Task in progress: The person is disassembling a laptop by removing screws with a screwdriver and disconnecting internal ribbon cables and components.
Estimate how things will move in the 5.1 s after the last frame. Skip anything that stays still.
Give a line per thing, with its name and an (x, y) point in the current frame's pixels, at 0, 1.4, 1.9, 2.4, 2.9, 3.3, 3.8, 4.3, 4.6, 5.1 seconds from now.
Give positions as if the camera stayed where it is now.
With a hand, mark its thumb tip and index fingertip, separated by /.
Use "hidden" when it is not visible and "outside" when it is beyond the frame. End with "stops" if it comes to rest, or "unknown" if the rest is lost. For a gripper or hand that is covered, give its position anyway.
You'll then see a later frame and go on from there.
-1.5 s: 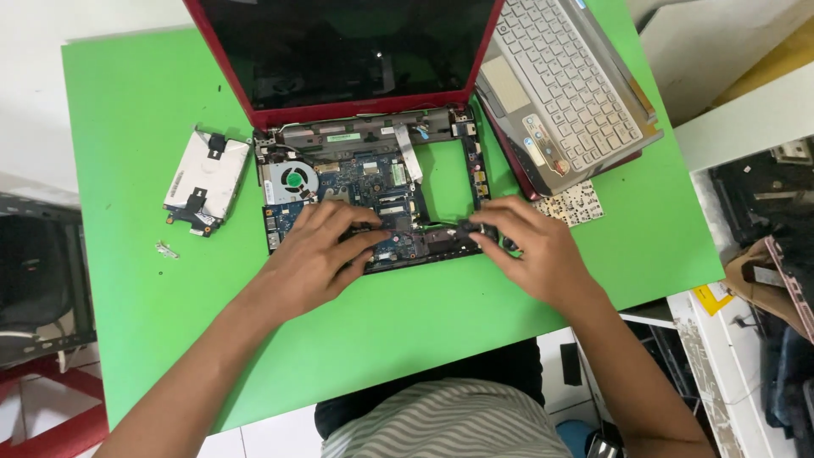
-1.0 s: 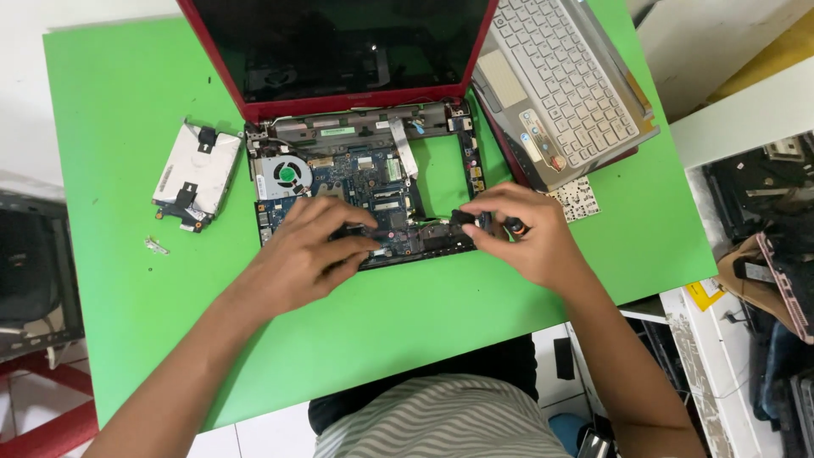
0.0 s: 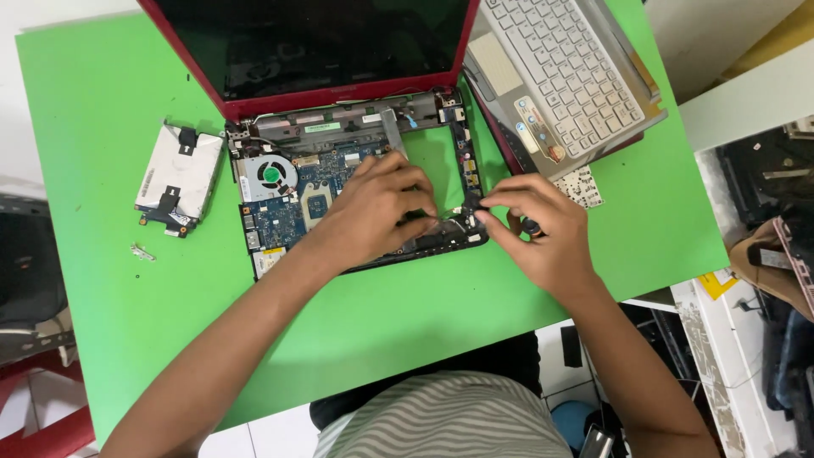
black and orange screwdriver: (530, 226) hidden (559, 251) (548, 244) (532, 232) (514, 237) (498, 257) stops
left hand: (431, 227)/(429, 219) (438, 245)/(430, 233) (439, 242)/(437, 229) (436, 237)/(430, 237) (440, 234)/(433, 234) (441, 241)/(438, 228) (440, 242)/(439, 227) (439, 244)/(438, 230) (426, 244)/(426, 237) (437, 225)/(432, 229)
right hand: (481, 211)/(482, 204) (472, 248)/(484, 257) (520, 236)/(509, 226) (510, 226)/(500, 223) (501, 218)/(490, 212) (483, 228)/(471, 218) (470, 247)/(464, 240) stops

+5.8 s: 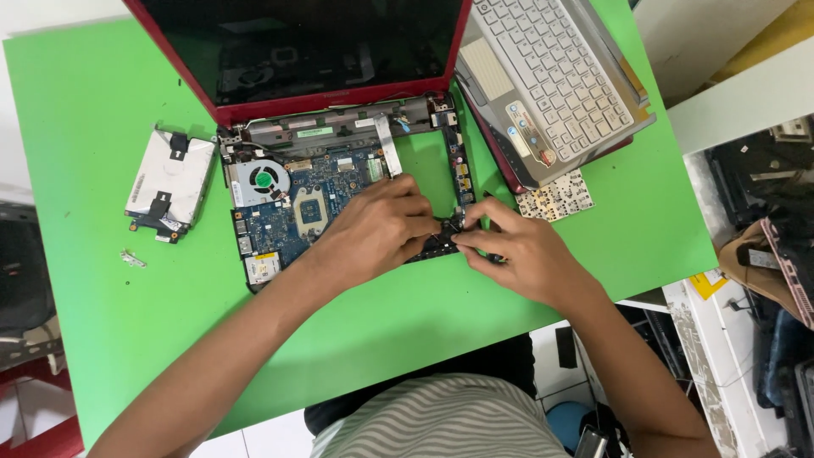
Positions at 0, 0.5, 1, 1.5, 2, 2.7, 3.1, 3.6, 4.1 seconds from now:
black and orange screwdriver: (495, 257) (489, 250) (472, 241) (468, 244) (465, 237) (459, 228) (452, 226) (452, 236) (452, 233)
black laptop speaker module with wire: (441, 235) (436, 238) (431, 239) (429, 238) (419, 243) stops
left hand: (429, 234)/(432, 237) (422, 232)/(417, 239) (414, 237)/(413, 240) (402, 256)/(401, 258) (397, 250)/(398, 247) (391, 247)/(406, 234) (401, 255)/(409, 235) (410, 250)/(408, 238) (409, 247)/(404, 239)
right hand: (466, 252)/(459, 247) (458, 243)/(451, 236) (443, 241)/(439, 226) (435, 248)/(430, 229) (435, 249)/(431, 237) (434, 241)/(429, 233) stops

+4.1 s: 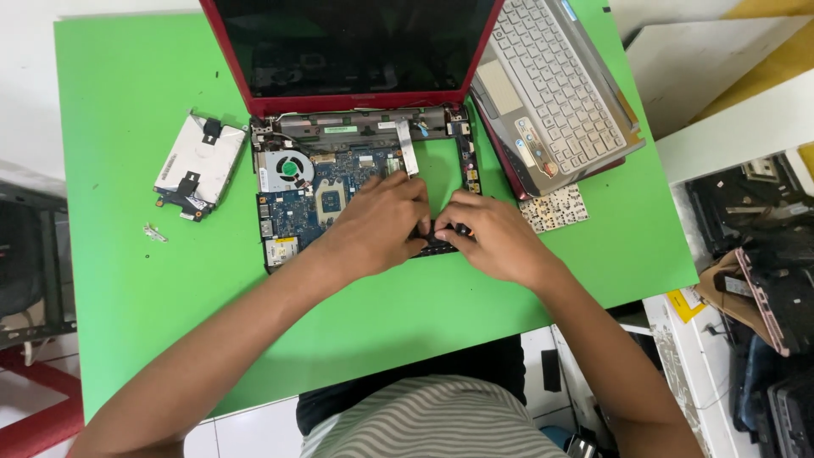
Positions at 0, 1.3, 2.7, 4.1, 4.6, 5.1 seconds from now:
black laptop speaker module with wire: (427, 235) (423, 227) (392, 209) (407, 221) stops
left hand: (420, 242)/(416, 234) (421, 237)/(421, 234) (417, 221)/(421, 222) (425, 240)/(423, 233) stops

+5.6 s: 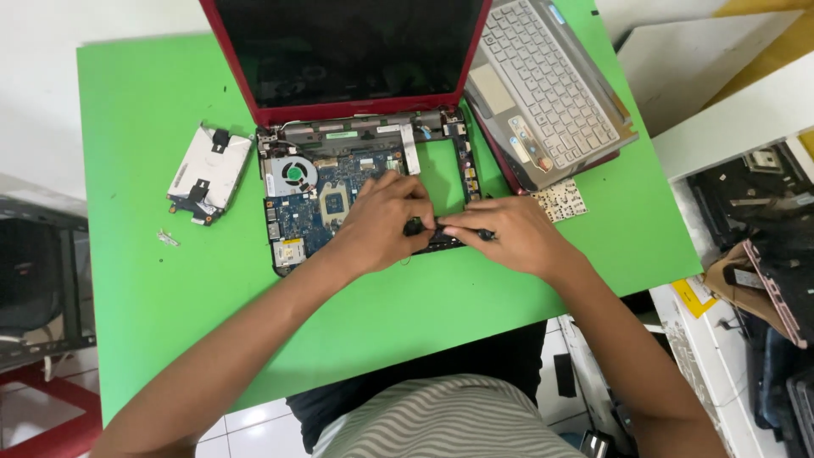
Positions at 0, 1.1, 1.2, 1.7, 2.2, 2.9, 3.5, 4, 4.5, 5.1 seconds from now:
black and orange screwdriver: (486, 234) (483, 230) (483, 228) (485, 226) (485, 220) (473, 233) (473, 234) (474, 233) (468, 225) hidden
black laptop speaker module with wire: (417, 226) (418, 227) (418, 225) (416, 221) (405, 211) (408, 231) (410, 231) (409, 225) stops
left hand: (429, 237)/(423, 232) (431, 237)/(428, 230) (432, 235)/(430, 228) (435, 230)/(432, 220) (432, 219)/(428, 210) (429, 243)/(428, 233) (430, 242)/(427, 232) (427, 235)/(428, 231) stops
right hand: (450, 230)/(445, 230) (455, 229)/(445, 224) (455, 228)/(444, 223) (456, 225)/(448, 218) (456, 215)/(442, 210) (446, 239)/(441, 230) stops

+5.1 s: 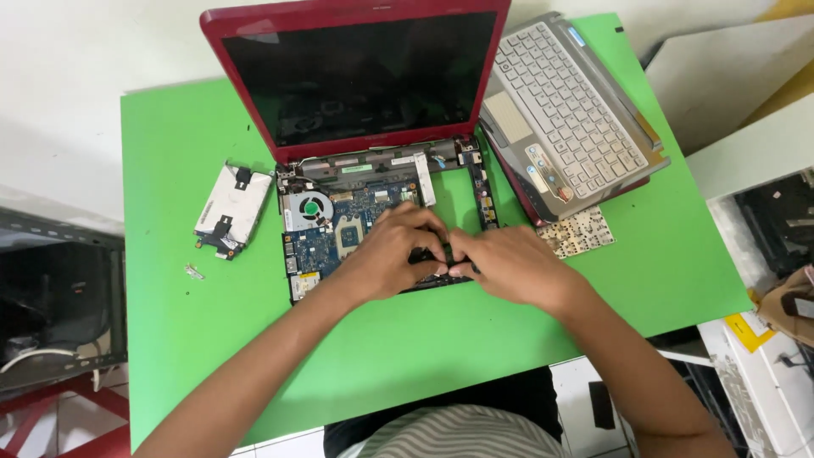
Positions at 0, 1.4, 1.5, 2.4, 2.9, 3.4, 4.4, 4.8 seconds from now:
black and orange screwdriver: hidden (490, 253) (494, 253) (494, 229) (498, 224) (493, 225) stops
black laptop speaker module with wire: (424, 254) (447, 266) (449, 265) (470, 260) (464, 263) (457, 266) (450, 271) (454, 266)
left hand: (438, 268)/(439, 265) (441, 265)/(439, 262) (441, 260)/(435, 254) (461, 275)/(448, 282) (456, 266)/(457, 261) (454, 268)/(451, 267) (437, 252)/(451, 242) (443, 276)/(447, 268)
right hand: (460, 267)/(462, 259) (466, 274)/(460, 257) (469, 272)/(462, 260) (469, 232)/(470, 225) (476, 228)/(475, 224) (472, 231)/(471, 228) (470, 238)/(469, 228) (469, 238)/(469, 231)

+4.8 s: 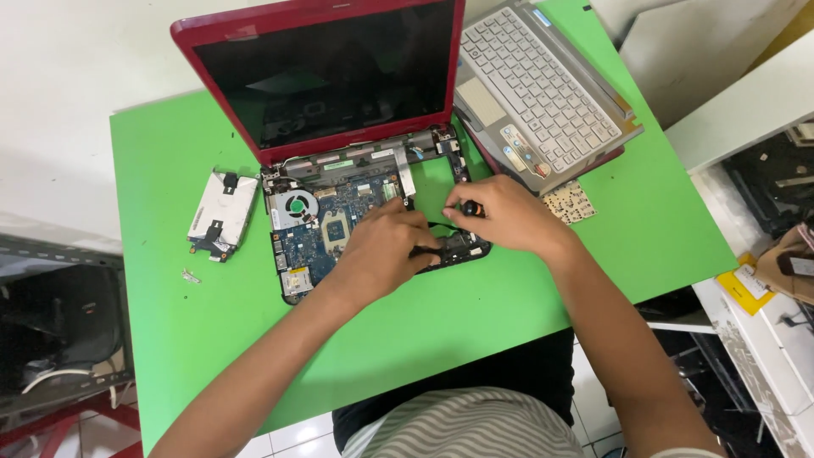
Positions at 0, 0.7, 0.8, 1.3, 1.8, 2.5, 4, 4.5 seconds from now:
black and orange screwdriver: (471, 207) (468, 209) (468, 208) (470, 210) (471, 210) (490, 208) stops
left hand: (430, 259)/(434, 251) (430, 258)/(431, 257) (430, 262)/(431, 258) (434, 246)/(435, 242) (437, 263)/(435, 272) (416, 286)/(438, 267) (428, 272)/(437, 265) (432, 268)/(434, 265)
right hand: (451, 219)/(451, 213) (451, 218)/(448, 213) (451, 216)/(448, 213) (451, 221)/(450, 213) (451, 218)/(447, 214) (513, 181)/(497, 190) (526, 184)/(503, 194) (526, 183)/(503, 194)

